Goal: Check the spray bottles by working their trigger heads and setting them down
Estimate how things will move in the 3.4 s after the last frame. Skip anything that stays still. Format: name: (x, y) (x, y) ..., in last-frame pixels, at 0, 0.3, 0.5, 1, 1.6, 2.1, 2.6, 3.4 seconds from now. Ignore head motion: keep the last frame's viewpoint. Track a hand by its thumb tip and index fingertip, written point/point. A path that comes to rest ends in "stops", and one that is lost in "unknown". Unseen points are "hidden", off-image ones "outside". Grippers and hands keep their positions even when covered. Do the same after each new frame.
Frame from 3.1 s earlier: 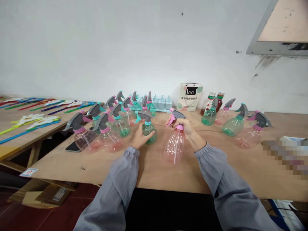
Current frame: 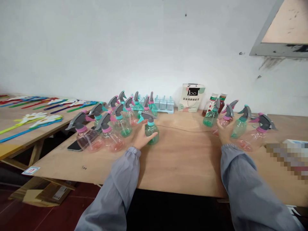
green spray bottle with teal collar: (151, 130) (154, 131) (163, 136) (169, 138) (179, 140) stops
pink spray bottle with pink collar: (147, 109) (147, 109) (147, 109) (147, 109) (153, 119) (155, 132) stops
left hand: (157, 133)/(151, 124) (159, 134)/(153, 124) (166, 140)/(164, 127) (147, 122)/(153, 123) (156, 121)/(148, 117) (158, 134)/(151, 128) stops
right hand: (218, 120)/(229, 117) (205, 121)/(214, 115) (172, 130)/(175, 118) unknown

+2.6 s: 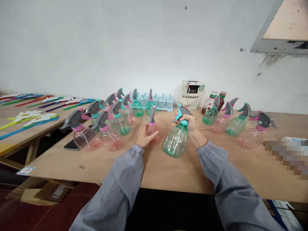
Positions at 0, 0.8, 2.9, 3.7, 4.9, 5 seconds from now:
green spray bottle with teal collar: (177, 137) (179, 137) (232, 134) stops
pink spray bottle with pink collar: (152, 131) (152, 131) (166, 136) (181, 135) (172, 145) (171, 143)
green spray bottle with pink collar: (151, 105) (151, 105) (151, 105) (152, 106) (147, 133) (146, 133)
left hand: (157, 132)/(151, 125) (158, 132)/(151, 125) (172, 139)/(167, 130) (158, 101)/(151, 96) (150, 128)/(149, 124) (150, 129)/(149, 124)
right hand: (180, 120)/(177, 115) (181, 119)/(178, 116) (180, 135)/(183, 121) (176, 128)/(176, 116) (173, 124)/(169, 122) (174, 125)/(171, 122)

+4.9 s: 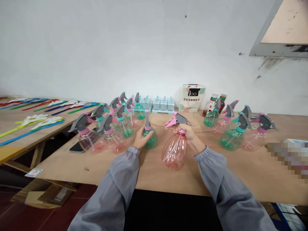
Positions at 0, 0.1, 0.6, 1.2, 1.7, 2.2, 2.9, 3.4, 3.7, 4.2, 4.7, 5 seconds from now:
pink spray bottle with pink collar: (175, 147) (174, 146) (174, 144) (174, 144) (179, 138) (191, 127) (199, 114) (196, 116) stops
green spray bottle with pink collar: (150, 136) (149, 136) (149, 136) (149, 136) (149, 137) (149, 137) (148, 136) (157, 137) (167, 141) (171, 140) (173, 144) (172, 144)
pink spray bottle with pink collar: (115, 140) (115, 140) (115, 140) (115, 140) (115, 140) (115, 140) (115, 140) (115, 140) (115, 140) (114, 140) (146, 137) (145, 137)
left hand: (152, 131)/(150, 127) (152, 131)/(150, 127) (152, 131)/(151, 127) (153, 131)/(151, 127) (153, 131)/(151, 127) (153, 131)/(151, 128) (153, 131)/(151, 127) (161, 138)/(155, 126) (171, 154)/(167, 131) (114, 124)/(102, 124) (150, 132)/(147, 131) (149, 132)/(145, 131)
right hand: (175, 127)/(171, 124) (176, 128)/(172, 124) (177, 127)/(175, 125) (176, 127)/(172, 123) (181, 123)/(179, 120) (186, 124)/(196, 116) (193, 118)/(206, 115) (177, 126)/(182, 115) (161, 130)/(164, 113) (171, 124)/(167, 119) (173, 125)/(169, 121) (174, 125)/(170, 120)

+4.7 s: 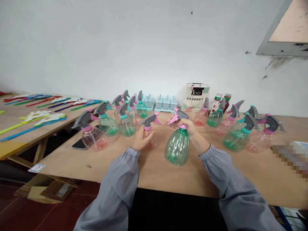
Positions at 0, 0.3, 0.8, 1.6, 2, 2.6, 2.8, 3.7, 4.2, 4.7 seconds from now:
green spray bottle with pink collar: (178, 144) (178, 144) (177, 144) (178, 143) (179, 145) (205, 131) (208, 131) (209, 124) stops
pink spray bottle with pink collar: (149, 136) (147, 136) (148, 135) (147, 136) (148, 135) (148, 136) (148, 136) (157, 136) (170, 137) (172, 139)
green spray bottle with teal collar: (127, 124) (127, 124) (127, 124) (127, 124) (127, 124) (127, 124) (127, 124) (127, 124) (127, 124) (134, 125)
left hand: (153, 131)/(150, 130) (152, 131)/(148, 129) (152, 131)/(148, 130) (152, 131)/(148, 130) (152, 130)/(148, 130) (152, 131)/(149, 129) (152, 131)/(148, 130) (159, 135)/(158, 126) (160, 136)/(156, 125) (141, 125)/(126, 117)
right hand: (177, 124)/(174, 120) (178, 124)/(174, 119) (176, 125)/(170, 121) (177, 124)/(172, 121) (176, 127)/(175, 128) (205, 116)/(207, 119) (207, 121)/(209, 120) (180, 129)/(184, 120) (166, 123)/(164, 116) (168, 121)/(165, 116)

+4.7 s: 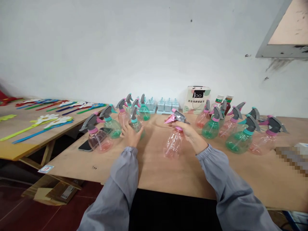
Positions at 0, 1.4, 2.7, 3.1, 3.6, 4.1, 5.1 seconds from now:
pink spray bottle with pink collar: (174, 141) (174, 141) hidden (222, 144) (221, 141) stops
green spray bottle with teal collar: (137, 127) (152, 133) (152, 133) (153, 133) (152, 133) (158, 135) (171, 142)
pink spray bottle with pink collar: (137, 112) (137, 112) (137, 112) (137, 112) (137, 112) (137, 112) (137, 123)
left hand: (144, 127)/(130, 120) (158, 134)/(149, 125) (158, 134)/(149, 125) (157, 134)/(149, 125) (158, 134)/(149, 124) (159, 135)/(155, 127) (141, 118)/(137, 115)
right hand: (170, 123)/(167, 119) (175, 124)/(174, 123) unknown

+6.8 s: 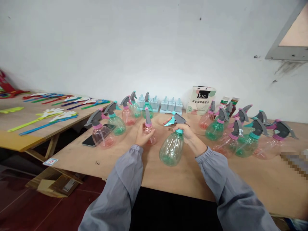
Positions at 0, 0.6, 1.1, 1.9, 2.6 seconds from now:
green spray bottle with teal collar: (172, 145) (174, 144) (174, 144) (189, 124) (194, 113)
right hand: (173, 128)/(171, 125) (176, 127)/(174, 123) (175, 126)/(173, 125) (182, 124)/(193, 117) (187, 116)/(202, 114)

